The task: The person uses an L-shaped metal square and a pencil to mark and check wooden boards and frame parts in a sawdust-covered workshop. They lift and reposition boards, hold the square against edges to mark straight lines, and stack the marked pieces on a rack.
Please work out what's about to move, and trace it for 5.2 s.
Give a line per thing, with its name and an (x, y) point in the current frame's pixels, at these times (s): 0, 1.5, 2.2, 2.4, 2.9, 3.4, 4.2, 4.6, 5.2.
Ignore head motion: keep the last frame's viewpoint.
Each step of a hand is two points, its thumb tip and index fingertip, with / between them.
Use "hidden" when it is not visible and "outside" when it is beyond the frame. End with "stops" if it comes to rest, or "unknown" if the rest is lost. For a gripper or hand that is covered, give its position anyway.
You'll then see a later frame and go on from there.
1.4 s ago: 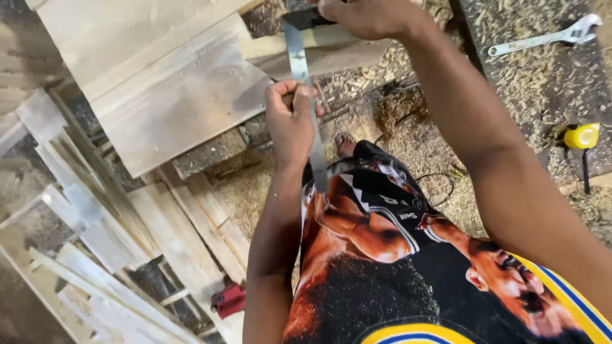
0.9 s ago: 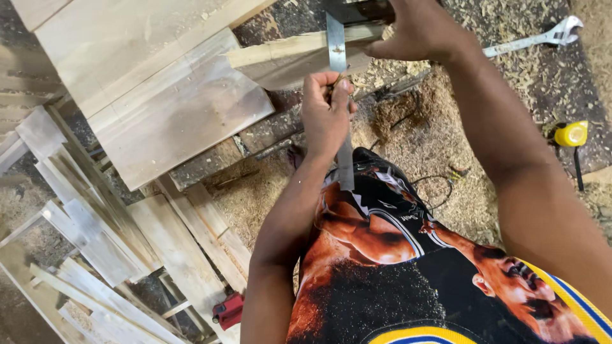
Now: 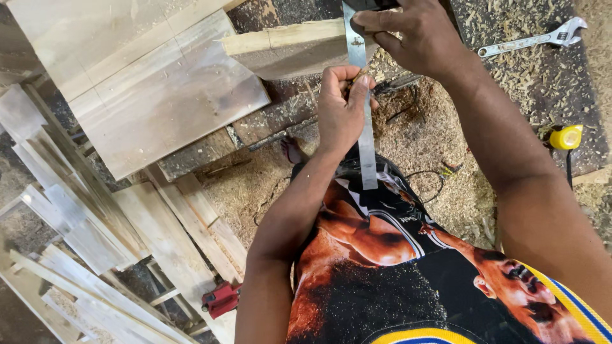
L-shaped metal square: (359, 59) (365, 60) (362, 62) (363, 62) (363, 63) (363, 68) (359, 67) (362, 65) (164, 102)
short pencil: (358, 76) (358, 83) (358, 82) (359, 83) (359, 84) (336, 44) hidden hidden hidden
short square wooden board: (295, 50) (305, 53) (299, 53) (299, 52) (299, 53) (291, 53) (285, 51) (302, 46) (330, 39)
left hand: (368, 79)/(359, 74) (367, 85)/(360, 82) (369, 83)/(361, 79) (370, 84)/(362, 79) (371, 85)/(363, 80) (344, 46)/(337, 46) (336, 35)/(332, 32) (352, 94)/(358, 96) (186, 102)/(190, 106)
right hand: (372, 38)/(365, 23) (373, 47)/outside (377, 46)/(369, 31) (378, 47)/(368, 32) (378, 46)/(368, 32) (375, 41)/(368, 31) (369, 37)/(357, 30) (371, 32)/(367, 23) (374, 30)/(387, 1)

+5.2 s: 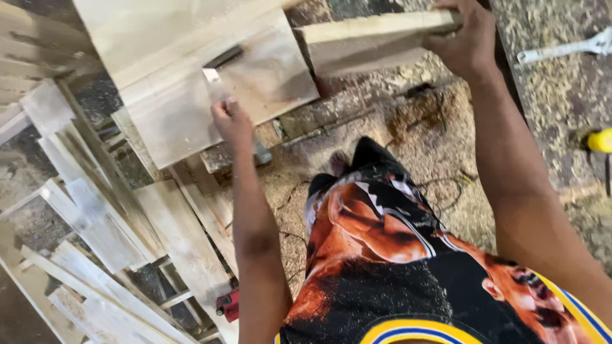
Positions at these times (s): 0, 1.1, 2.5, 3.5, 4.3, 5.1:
L-shaped metal square: (219, 94) (238, 106) stops
short square wooden board: (378, 42) (342, 58) (342, 78) (340, 77) (339, 69) (398, 40)
left hand: (232, 97)/(233, 102) (315, 97)/(313, 92) (304, 46)/(308, 53) (349, 104)/(344, 102) (349, 98)/(346, 96) (322, 169)/(318, 169)
right hand: (422, 35)/(438, 8) (372, 111)/(373, 73) (368, 126)/(367, 76) (366, 126)/(362, 77) (365, 124)/(360, 74) outside

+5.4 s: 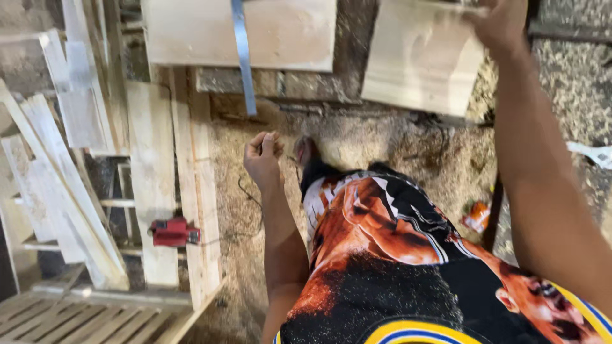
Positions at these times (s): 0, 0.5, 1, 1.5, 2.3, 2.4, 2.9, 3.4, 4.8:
L-shaped metal square: (242, 43) (226, 35) (220, 26) (202, 20) (75, 14) (65, 20) (86, 54) (22, 32) (203, 19)
short pencil: hidden hidden (250, 71) (249, 61) (134, 43) (128, 49) (135, 67) (85, 59) (216, 62)
long wide wooden board: (239, 31) (239, 31) (239, 31) (239, 31) (245, 64) (241, 75) (255, 110) (287, 98) (229, 8)
left hand: (269, 135)/(268, 134) (263, 92)/(260, 89) (248, 72)/(249, 70) (248, 56)/(249, 56) (134, 40)/(134, 37) (127, 44)/(126, 41) (133, 65)/(131, 60) (83, 53)/(84, 50) (213, 63)/(212, 57)
right hand: (457, 11)/outside (308, 77)/(322, 46) (312, 94)/(337, 73) (286, 101)/(294, 97) (198, 103)/(197, 109) (219, 129)/(227, 127) (269, 182)/(283, 170) (320, 122)/(341, 132) (320, 42)/(330, 34)

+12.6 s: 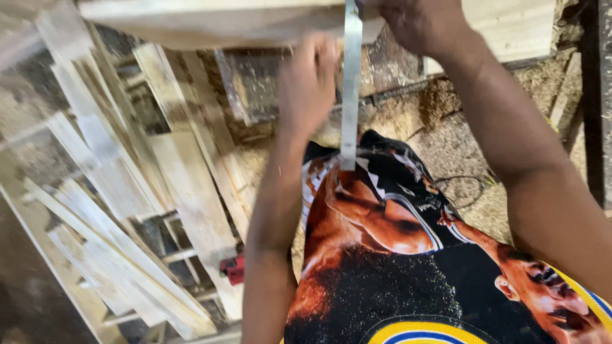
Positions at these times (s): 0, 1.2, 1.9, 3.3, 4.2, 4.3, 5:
L-shaped metal square: (352, 57) outside stops
short pencil: hidden hidden (290, 60) hidden (336, 78) (348, 77) hidden
long wide wooden board: (229, 21) (272, 9) (311, 15) (317, 44) (331, 48) stops
left hand: (336, 53)/(336, 54) outside (287, 69)/(281, 60) (260, 40)/(259, 48) (340, 71)/(333, 71) (343, 71)/(335, 73) (329, 62)/(326, 64)
right hand: (384, 7)/(375, 4) (383, 17)/outside (390, 54)/(380, 24) (379, 88)/(355, 44) (377, 85)/(353, 41) (377, 85)/(354, 39) (373, 80)/(357, 45)

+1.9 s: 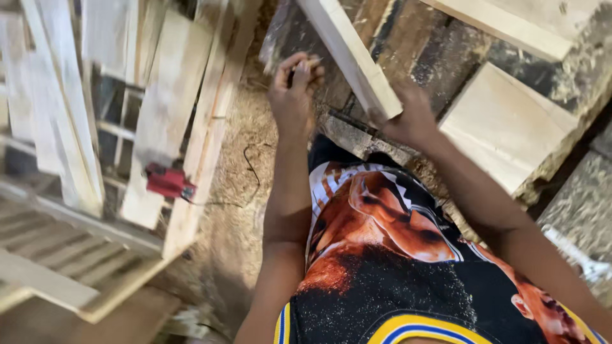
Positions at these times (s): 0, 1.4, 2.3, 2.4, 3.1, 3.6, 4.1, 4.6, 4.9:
short pencil: (308, 63) hidden (324, 100) (333, 106) hidden hidden outside outside outside
long wide wooden board: (344, 46) (332, 68) (340, 78) (339, 79) (342, 79) (347, 35) (333, 19) (312, 1) outside
left hand: (301, 67)/(302, 57) (296, 33)/(293, 37) (330, 98)/(326, 94) (332, 99)/(326, 96) (326, 87)/(324, 86) (267, 61)/(262, 60) outside outside outside
right hand: (373, 114)/(382, 90) (350, 129)/(354, 89) (351, 127)/(355, 86) (351, 126)/(356, 85) (352, 121)/(359, 90) (392, 113)/(403, 98) (401, 114)/(414, 92) (403, 107)/(409, 94) (342, 95)/(359, 71)

